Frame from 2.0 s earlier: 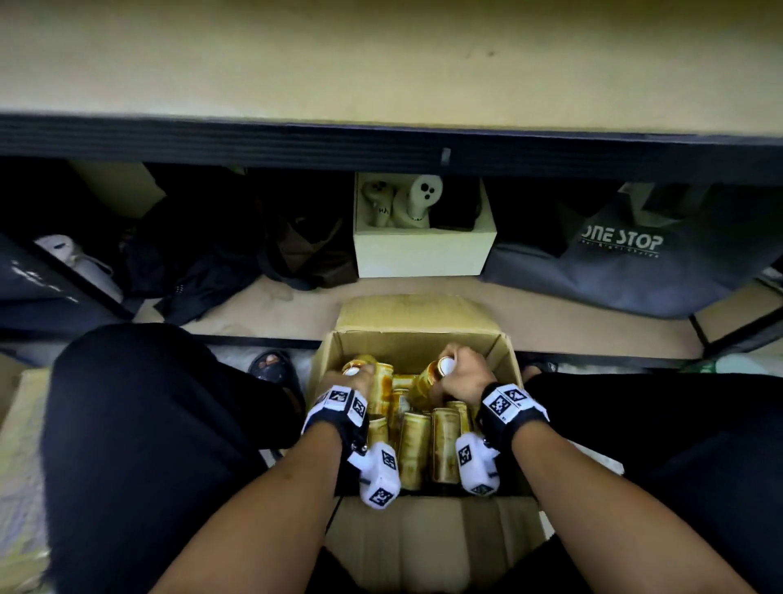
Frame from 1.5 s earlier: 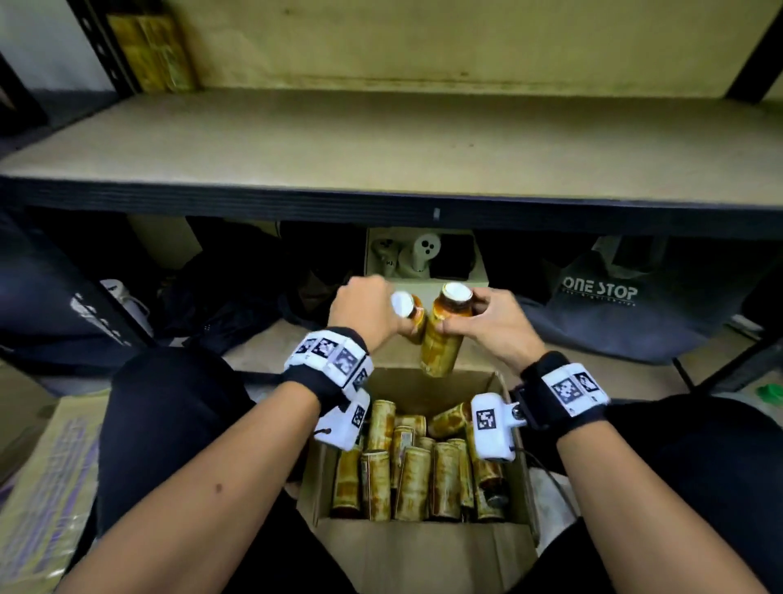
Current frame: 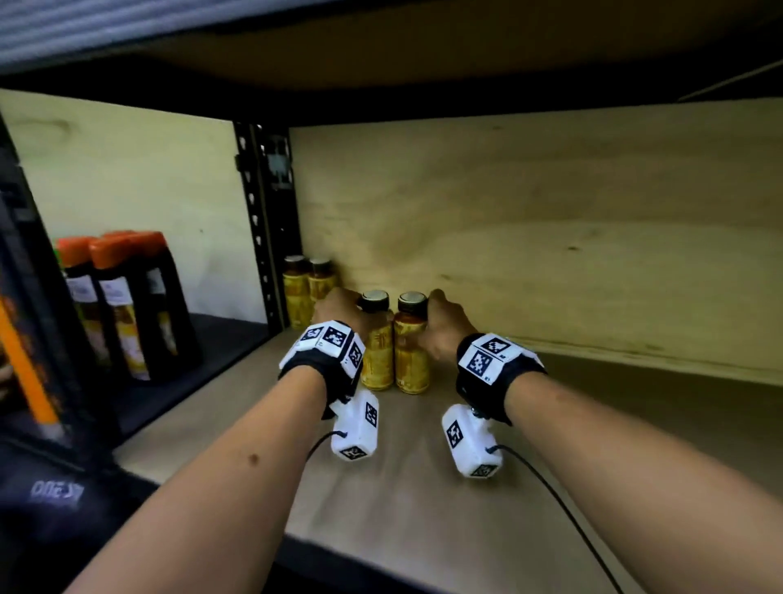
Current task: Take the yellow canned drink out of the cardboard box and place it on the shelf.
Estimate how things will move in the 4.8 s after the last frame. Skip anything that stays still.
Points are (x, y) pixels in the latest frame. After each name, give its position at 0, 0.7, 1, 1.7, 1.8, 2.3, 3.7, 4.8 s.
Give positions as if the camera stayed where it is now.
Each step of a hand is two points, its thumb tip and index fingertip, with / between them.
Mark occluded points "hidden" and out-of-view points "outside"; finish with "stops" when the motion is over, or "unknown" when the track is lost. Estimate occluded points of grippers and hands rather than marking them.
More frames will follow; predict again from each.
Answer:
yellow drink bottle: (376, 343) (353, 299) (344, 298) stops
yellow drink bottle: (412, 344) (381, 304) (369, 295) stops
yellow drink bottle: hidden hidden hidden hidden hidden outside outside (547, 450)
yellow drink bottle: hidden hidden hidden hidden hidden outside outside (641, 477)
left hand: (395, 312)/(369, 314) (355, 277)/(343, 275) (352, 328)/(342, 314) outside outside outside outside (722, 570)/(596, 433)
right hand: (396, 339)/(425, 308) (361, 295)/(389, 277) (422, 332)/(439, 300) outside outside outside outside outside/(717, 487)

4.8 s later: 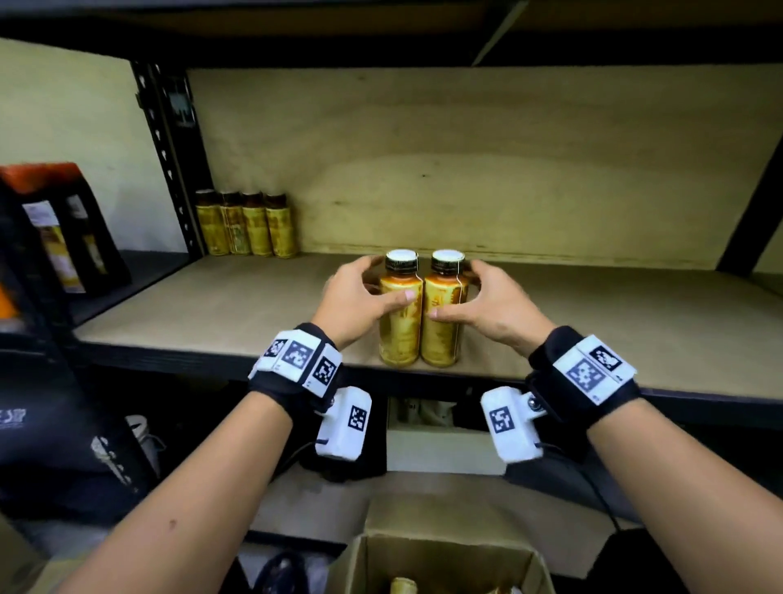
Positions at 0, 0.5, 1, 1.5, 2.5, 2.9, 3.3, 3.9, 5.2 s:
yellow drink bottle: (400, 309) (361, 282) (308, 236) stops
yellow drink bottle: (444, 309) (394, 280) (340, 242) (326, 232) stops
yellow drink bottle: outside outside outside outside outside outside outside outside (399, 313)
yellow drink bottle: hidden hidden hidden hidden hidden hidden outside outside (445, 324)
left hand: (422, 297)/(391, 262) (376, 266)/(359, 244) (311, 211)/(298, 206) (309, 231)/(293, 217) (421, 558)/(409, 555) outside outside outside (425, 301)/(405, 274)
right hand: (423, 316)/(444, 280) (379, 284)/(385, 263) (328, 238)/(341, 222) (330, 251)/(349, 244) (457, 574)/(476, 569) outside outside outside (427, 311)/(438, 289)

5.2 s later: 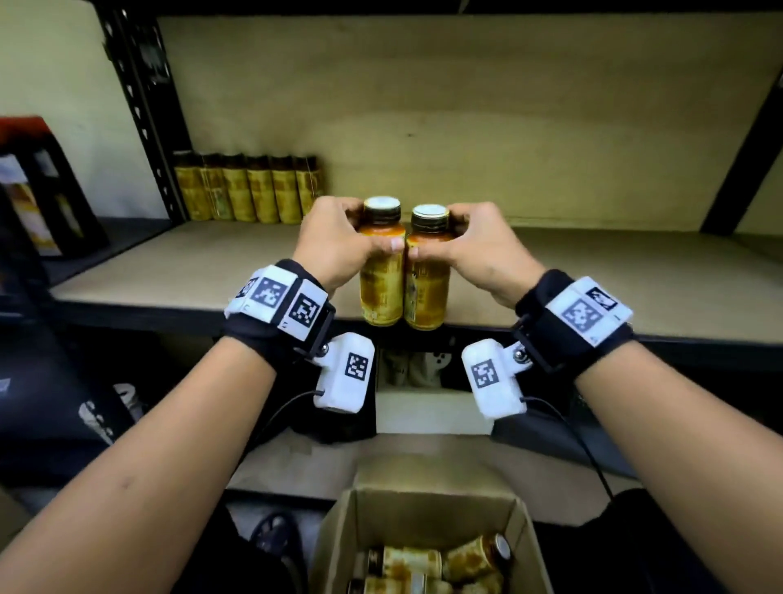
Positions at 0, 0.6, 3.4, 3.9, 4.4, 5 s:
yellow drink bottle: (382, 262) (364, 228) hidden hidden (333, 189) (333, 189)
yellow drink bottle: (427, 268) (397, 239) hidden hidden (356, 181) (356, 181)
yellow drink bottle: hidden hidden hidden (394, 561) (395, 442) (405, 265)
yellow drink bottle: hidden hidden outside (454, 526) (439, 448) (448, 270)
left hand: (407, 245)/(387, 221) (379, 213)/(352, 191) unknown
right hand: (408, 253)/(420, 233) (378, 219)/(394, 204) outside (445, 521)/(465, 538) (431, 502)/(434, 447) (427, 283)/(448, 247)

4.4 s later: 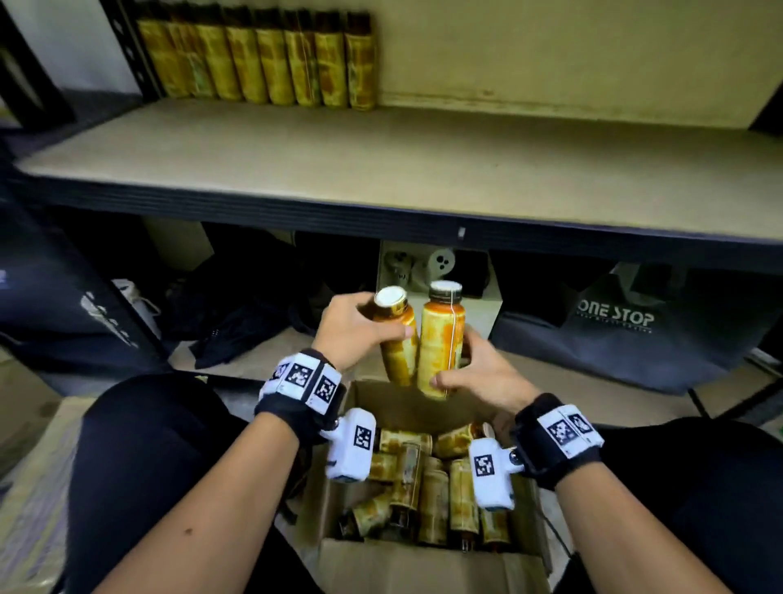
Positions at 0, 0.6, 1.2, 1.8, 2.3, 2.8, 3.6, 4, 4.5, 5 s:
yellow drink bottle: (396, 336) (415, 144) (406, 100) (398, 65) (391, 65) stops
yellow drink bottle: (440, 340) (464, 156) (445, 119) (422, 84) (419, 65) stops
yellow drink bottle: (403, 442) (403, 442) (403, 442) (403, 442) (403, 442) (403, 442) (403, 442) (403, 438) (401, 436) (417, 351)
yellow drink bottle: (461, 440) (461, 440) (461, 440) (461, 440) (461, 440) (461, 440) (461, 433) (456, 437) (447, 443) (456, 367)
left hand: (415, 332)/(399, 316) (455, 101)/(426, 90) (420, 69)/(396, 59) (393, 40)/(381, 32) (431, 83)/(413, 80) (450, 308)/(435, 313) (424, 450)/(401, 452) (425, 450)/(401, 454) (409, 411)/(377, 424) (410, 384)/(409, 359)
right hand: (429, 387)/(435, 342) (441, 160)/(467, 120) (431, 117)/(449, 85) (411, 76)/(428, 60) (445, 113)/(452, 109) (458, 343)/(462, 342) (458, 416)/(476, 441) (450, 422)/(471, 445) (445, 435)/(466, 436) (449, 360)/(457, 347)

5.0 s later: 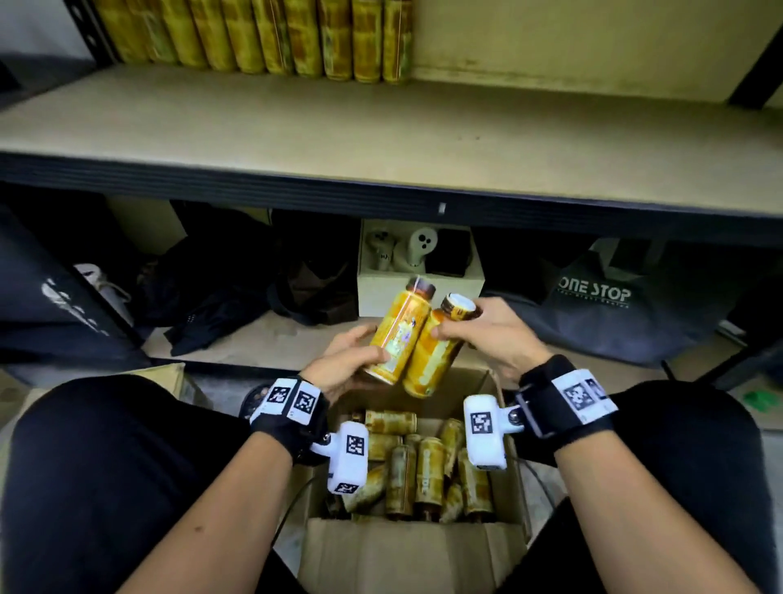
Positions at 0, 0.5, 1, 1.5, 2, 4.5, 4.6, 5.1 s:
yellow drink bottle: (399, 331) (418, 110) (416, 104) (426, 65) (432, 45) hidden hidden hidden
yellow drink bottle: (438, 345) (498, 99) (475, 90) (462, 55) (459, 35) hidden hidden hidden
yellow drink bottle: hidden hidden hidden hidden hidden (391, 450) (388, 447) (373, 424)
left hand: (392, 364)/(391, 338) (468, 137)/(440, 96) (447, 109)/(418, 46) (433, 57)/(414, 30) (439, 41)/(419, 20) (407, 438)/(381, 434) (405, 429)/(373, 424) (375, 402)/(374, 420)
right hand: (430, 338)/(438, 326) (476, 70)/(488, 44) (448, 81)/(464, 58) (445, 50)/(470, 35) (448, 30)/(463, 19) (418, 426)/(425, 431) (409, 409)/(429, 425) (429, 454)/(435, 461)

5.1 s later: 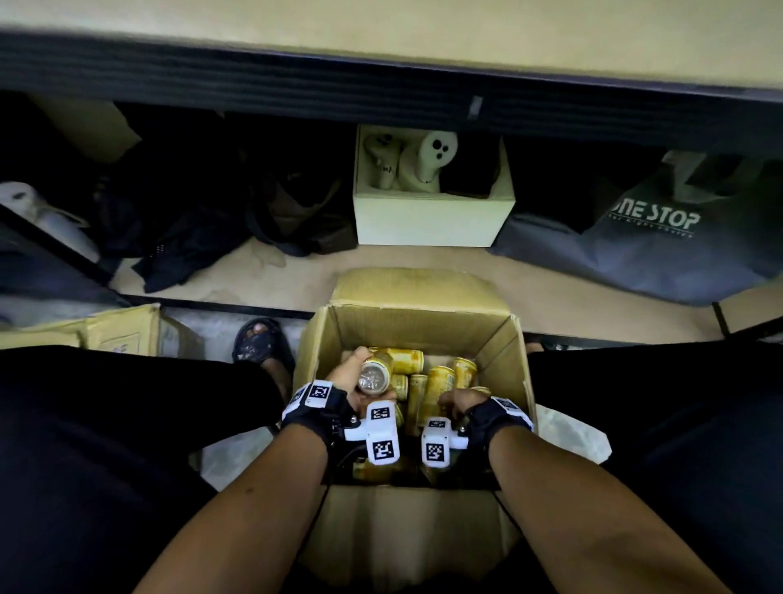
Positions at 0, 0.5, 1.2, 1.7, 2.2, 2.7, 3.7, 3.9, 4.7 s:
yellow drink bottle: (376, 372) (382, 379) (394, 368) (418, 302) outside outside outside stops
yellow drink bottle: (436, 394) (433, 388) (428, 386) (484, 307) outside outside outside stops
left hand: (376, 351)/(376, 368) (388, 360)/(385, 384) (405, 399)/(388, 391) (424, 364)/(436, 313) outside outside outside outside outside
right hand: (437, 403)/(443, 412) (425, 400)/(426, 408) (428, 404)/(447, 380) (463, 331)/(474, 276) outside outside outside outside outside

